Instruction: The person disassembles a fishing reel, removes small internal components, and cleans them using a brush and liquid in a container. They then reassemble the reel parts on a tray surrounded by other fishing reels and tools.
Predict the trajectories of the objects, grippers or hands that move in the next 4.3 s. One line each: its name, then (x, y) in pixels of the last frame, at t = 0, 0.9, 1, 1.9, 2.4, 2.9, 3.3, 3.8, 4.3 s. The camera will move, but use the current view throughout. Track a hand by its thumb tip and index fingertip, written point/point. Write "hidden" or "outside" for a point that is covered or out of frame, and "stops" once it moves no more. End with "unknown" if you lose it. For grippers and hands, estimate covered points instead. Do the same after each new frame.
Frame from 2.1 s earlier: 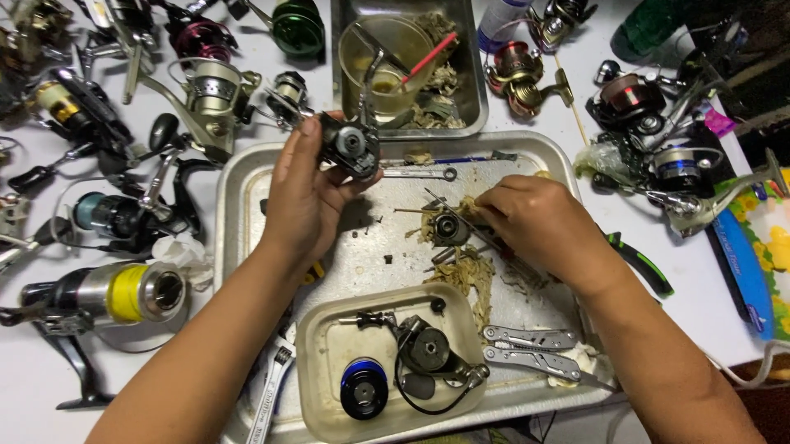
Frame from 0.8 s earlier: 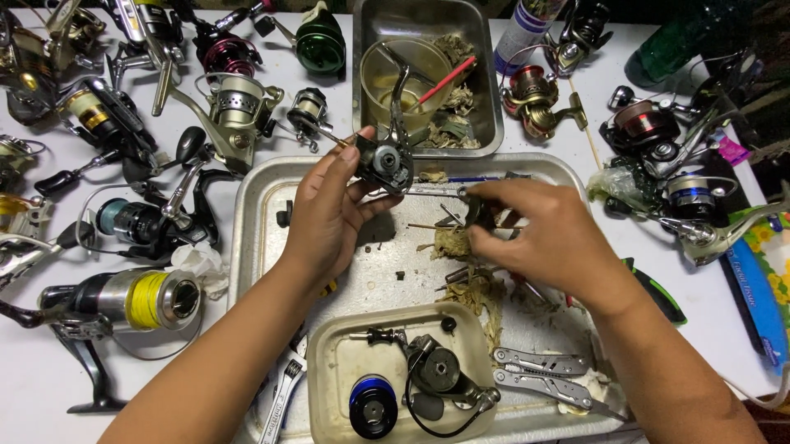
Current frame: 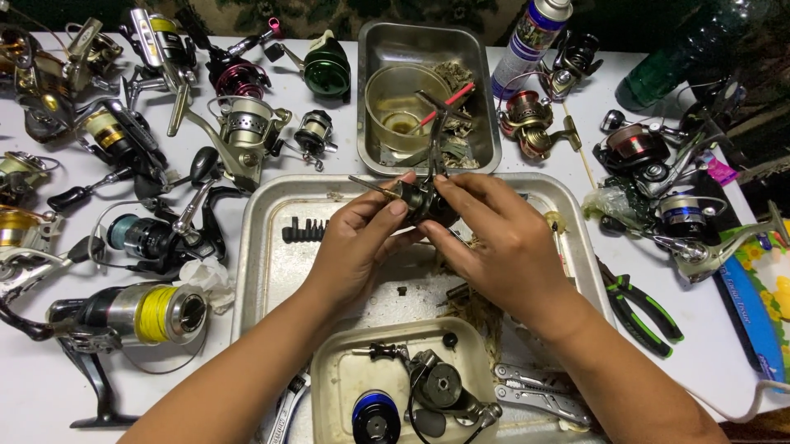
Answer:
dark fishing reel body with shaft: (422, 200) (418, 208) (416, 208) (421, 216) (415, 210) (413, 205) (413, 204) (421, 219) (419, 223)
left hand: (406, 203)/(415, 177) (427, 232)/(415, 185) (422, 233)/(410, 183) (435, 247)/(414, 169) (420, 230)/(406, 165) (422, 229)/(402, 168) (428, 225)/(415, 202) (425, 239)/(429, 194) (442, 245)/(434, 199)
right hand: (427, 219)/(436, 184) (442, 226)/(444, 197) (439, 228)/(436, 204) (449, 230)/(448, 218) (436, 235)/(442, 220) (434, 223)/(435, 212) (425, 233)/(421, 226) (444, 221)/(446, 205) (447, 227)/(448, 206)

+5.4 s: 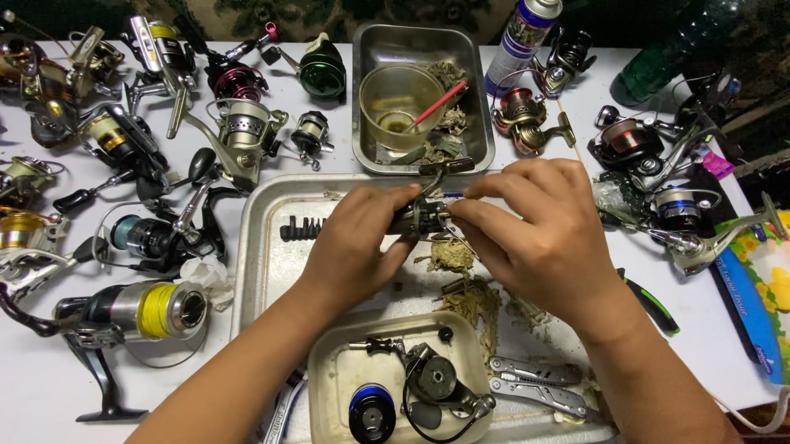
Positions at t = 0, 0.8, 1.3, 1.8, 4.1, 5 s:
dark fishing reel body with shaft: (417, 217) (427, 223) (428, 227) (435, 232) (370, 282) (421, 210)
left hand: (403, 240)/(414, 187) (391, 233)/(426, 197) (400, 224)/(430, 198) (407, 223)/(433, 202) (318, 300)/(322, 275) (392, 226)/(409, 187)
right hand: (456, 211)/(456, 206) (457, 230)/(461, 219) (461, 231)/(465, 226) (466, 231)/(469, 233) (479, 261)/(478, 271) (456, 218)/(457, 206)

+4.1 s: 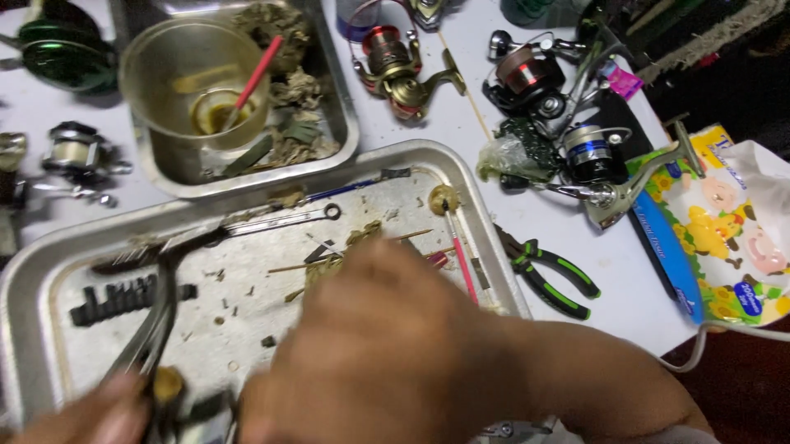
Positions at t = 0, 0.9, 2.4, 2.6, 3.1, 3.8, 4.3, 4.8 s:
dark fishing reel body with shaft: (173, 401) (241, 261) (237, 269) (237, 268) (231, 261) (222, 265) stops
left hand: (145, 402)/(153, 358) (223, 278)/(212, 231) (216, 272)/(210, 238) (220, 275)/(214, 234) (206, 273)/(240, 255) (214, 266)/(244, 264) stops
right hand: (262, 413)/(291, 393) (288, 268)/(279, 254) (282, 269)/(283, 257) (279, 270)/(280, 255) (276, 268)/(278, 253) (272, 271)/(274, 266) (272, 273)/(279, 264) (275, 269)/(284, 256)

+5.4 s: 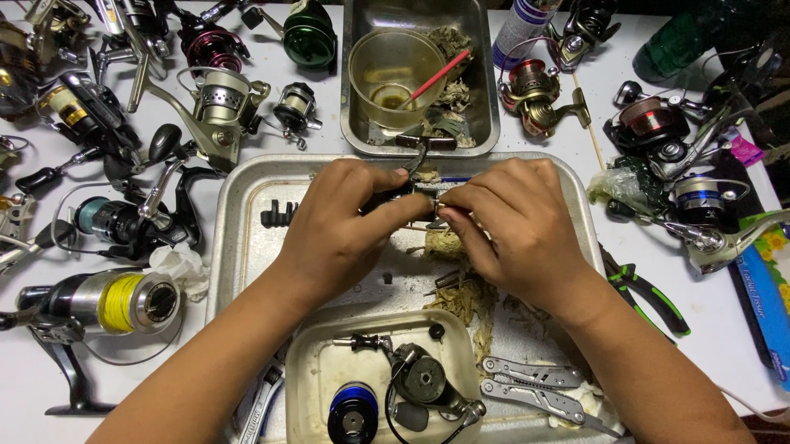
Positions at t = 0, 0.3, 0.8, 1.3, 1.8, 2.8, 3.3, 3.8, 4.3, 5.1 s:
dark fishing reel body with shaft: (411, 197) (415, 203) (416, 202) (412, 201) (412, 202) (343, 148) (368, 130) (399, 155) (422, 182) (429, 202)
left hand: (400, 200)/(424, 194) (395, 213)/(414, 169) (390, 220)/(409, 173) (378, 213)/(402, 171) (380, 212)/(403, 172) (377, 167)/(340, 143) (406, 147)/(366, 80) (386, 158)/(415, 106) (418, 203)/(446, 172) (446, 226)/(461, 198)
right hand: (441, 208)/(449, 199) (445, 201)/(448, 197) (447, 197)/(456, 197) (450, 202)/(450, 196) (446, 198)/(452, 198) (414, 196)/(423, 137) (415, 178)/(416, 145) (414, 189)/(418, 151) (452, 182)/(443, 154) (456, 197)/(450, 190)

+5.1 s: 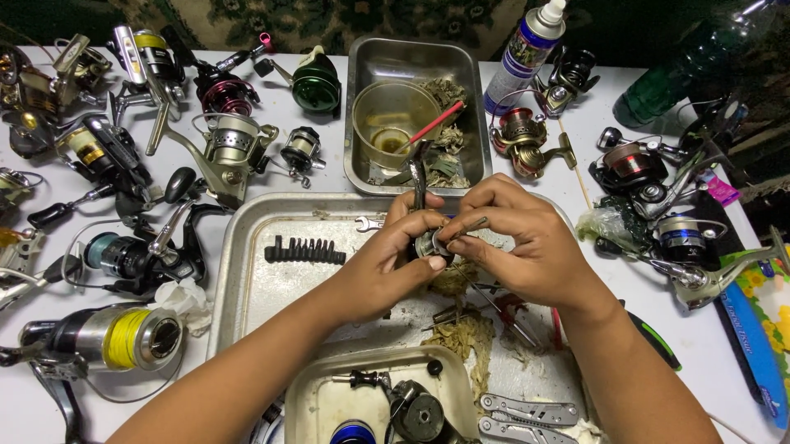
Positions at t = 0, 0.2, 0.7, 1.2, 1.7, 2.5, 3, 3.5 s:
dark fishing reel body with shaft: (427, 243) (426, 242) (428, 241) (429, 244) (428, 244) (379, 194) (346, 177) (351, 181)
left hand: (443, 266)/(456, 239) (440, 265)/(450, 238) (440, 256)/(456, 229) (427, 258)/(452, 239) (436, 256)/(458, 232) (382, 209)/(362, 130) (333, 168)/(321, 111) (330, 162)/(330, 114)
right hand: (452, 240)/(446, 233) (448, 236)/(444, 231) (444, 233)/(440, 228) (443, 241)/(432, 233) (449, 236)/(436, 233) (468, 258)/(470, 251) (468, 269)/(490, 278) (465, 268)/(451, 246)

